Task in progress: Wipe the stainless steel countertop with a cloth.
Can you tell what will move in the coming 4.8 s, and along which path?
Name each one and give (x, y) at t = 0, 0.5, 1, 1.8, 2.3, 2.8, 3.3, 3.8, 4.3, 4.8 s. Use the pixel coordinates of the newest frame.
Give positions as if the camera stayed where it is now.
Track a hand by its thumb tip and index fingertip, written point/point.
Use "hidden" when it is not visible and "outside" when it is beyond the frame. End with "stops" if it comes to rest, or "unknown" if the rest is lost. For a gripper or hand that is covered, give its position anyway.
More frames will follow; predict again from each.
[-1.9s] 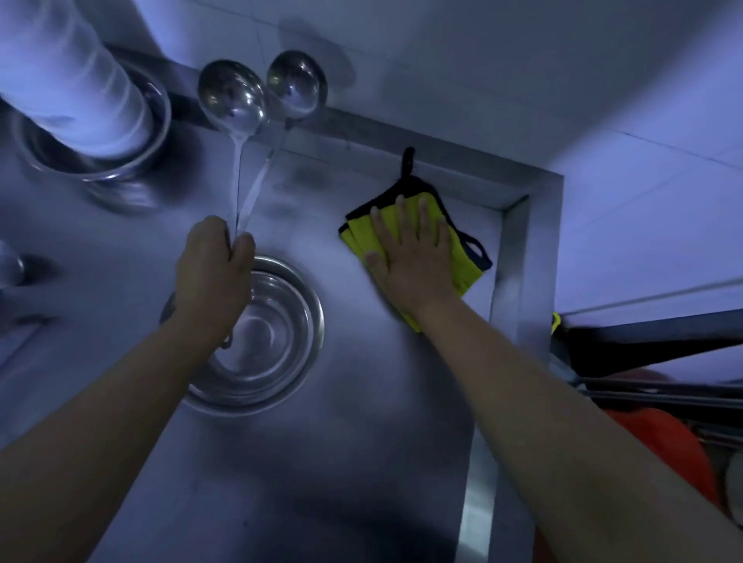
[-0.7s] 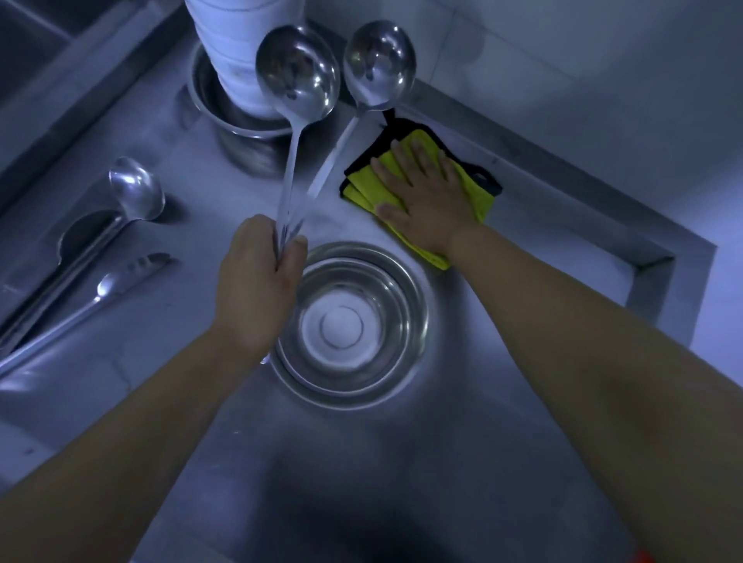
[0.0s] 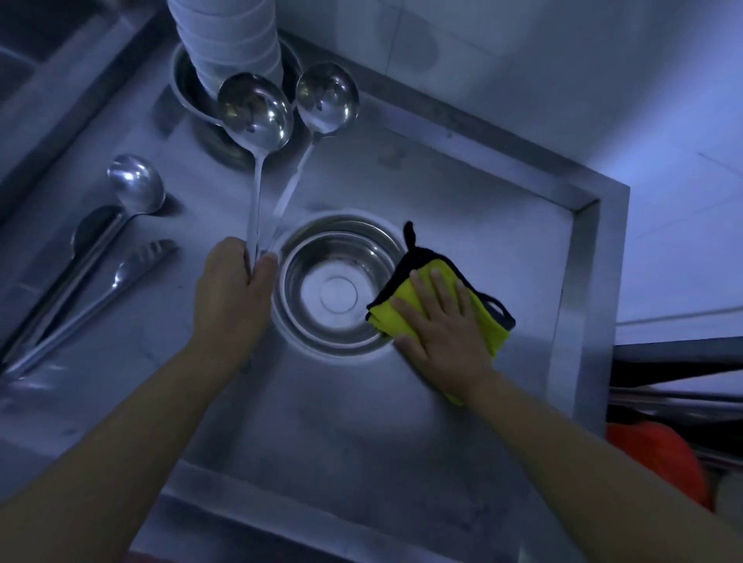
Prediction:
yellow cloth with black trim: (440, 318) (290, 377) (444, 390) (535, 301) (463, 485) (290, 424) (286, 418) (297, 414) stops
pair of steel ladles: (279, 172) (199, 212) (315, 227) (414, 242) (271, 288) (80, 262) (95, 249) (111, 245) (128, 235) (140, 249)
steel tongs and ladle bundle: (93, 267) (93, 267) (93, 267) (93, 267) (93, 267) (93, 267) (93, 267) (93, 267) (117, 250) (114, 264)
left hand: (265, 250)/(252, 273) (190, 292)/(161, 324) (289, 298)/(273, 321) (392, 304)/(380, 316) (235, 361)/(206, 381) (17, 339)/outside (58, 325)/(14, 309) (75, 311)/(22, 306) (74, 296)/(33, 306) (58, 305)/(35, 312)
right hand: (398, 330)/(396, 299) (235, 400)/(247, 348) (404, 407)/(400, 361) (496, 301)/(505, 262) (414, 455)/(443, 420) (232, 405)/(288, 357) (227, 395)/(284, 351) (237, 396)/(291, 354) (237, 388)/(295, 356) (234, 384)/(292, 353)

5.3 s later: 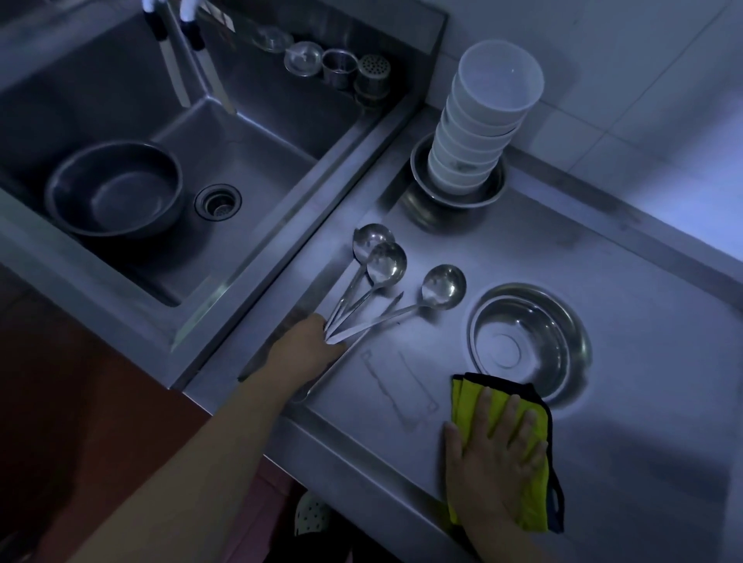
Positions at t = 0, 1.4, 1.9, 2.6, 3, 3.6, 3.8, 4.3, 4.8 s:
yellow cloth with black trim: (503, 450) (341, 317) (367, 281) (300, 310) (273, 343) (374, 206) (379, 196) (380, 211) (448, 255)
pair of steel ladles: (390, 300) (246, 187) (276, 166) (174, 186) (192, 180) (265, 128) (283, 117) (305, 118) (374, 129)
steel tongs and ladle bundle: (346, 308) (238, 226) (258, 210) (183, 221) (202, 218) (252, 176) (268, 169) (281, 170) (337, 179)
left hand: (339, 340)/(324, 343) (211, 246)/(191, 265) (239, 227)/(218, 245) (138, 251)/(119, 271) (152, 250)/(134, 266) (229, 189)/(209, 206) (248, 178)/(230, 196) (268, 176)/(248, 195) (341, 186)/(320, 210)
right hand: (453, 422)/(490, 398) (302, 315)/(326, 282) (338, 285)/(345, 251) (258, 308)/(283, 283) (227, 347)/(253, 304) (359, 192)/(376, 167) (366, 185)/(385, 157) (353, 200)/(370, 175) (424, 255)/(426, 231)

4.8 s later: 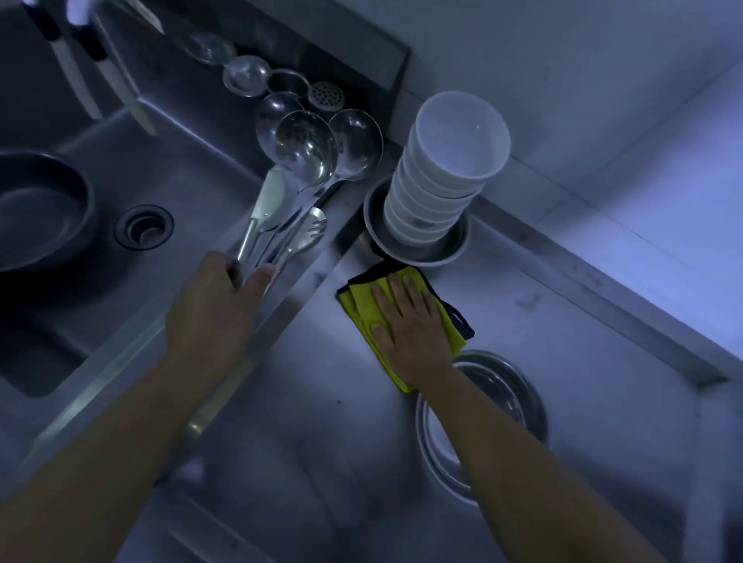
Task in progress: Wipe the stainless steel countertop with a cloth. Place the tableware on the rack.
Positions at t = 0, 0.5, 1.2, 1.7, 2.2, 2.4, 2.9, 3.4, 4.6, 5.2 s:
yellow cloth with black trim: (402, 322) (484, 294) (393, 395) outside outside outside outside outside outside hidden
pair of steel ladles: (311, 192) (348, 194) (287, 269) (132, 455) (293, 550) outside outside outside hidden hidden
steel tongs and ladle bundle: (276, 228) (318, 228) (254, 314) (94, 518) outside outside outside outside hidden hidden
left hand: (266, 259)/(236, 290) (307, 259)/(285, 282) (245, 354)/(221, 377) outside outside outside outside outside unknown
right hand: (374, 323)/(379, 290) (455, 292)/(461, 257) (359, 385)/(375, 350) outside/(232, 520) outside outside outside outside outside unknown

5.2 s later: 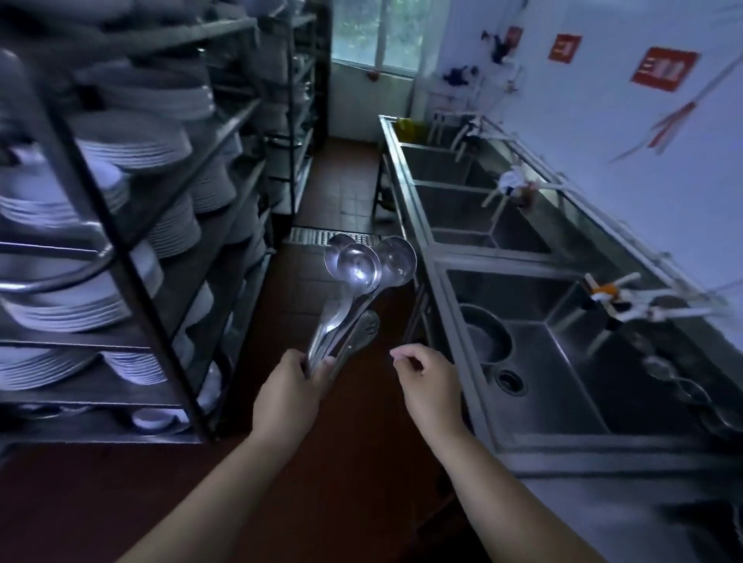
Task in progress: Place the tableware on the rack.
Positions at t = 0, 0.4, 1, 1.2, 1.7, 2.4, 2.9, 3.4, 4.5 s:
pair of steel ladles: (362, 293) (187, 227) outside outside outside outside outside outside outside
steel tongs and ladle bundle: (337, 327) (168, 263) outside outside outside outside outside outside outside
left hand: (327, 350)/(311, 363) (168, 290)/(153, 316) outside outside outside outside outside outside outside
right hand: (397, 356)/(385, 352) (242, 264)/(231, 265) outside outside outside outside outside outside outside

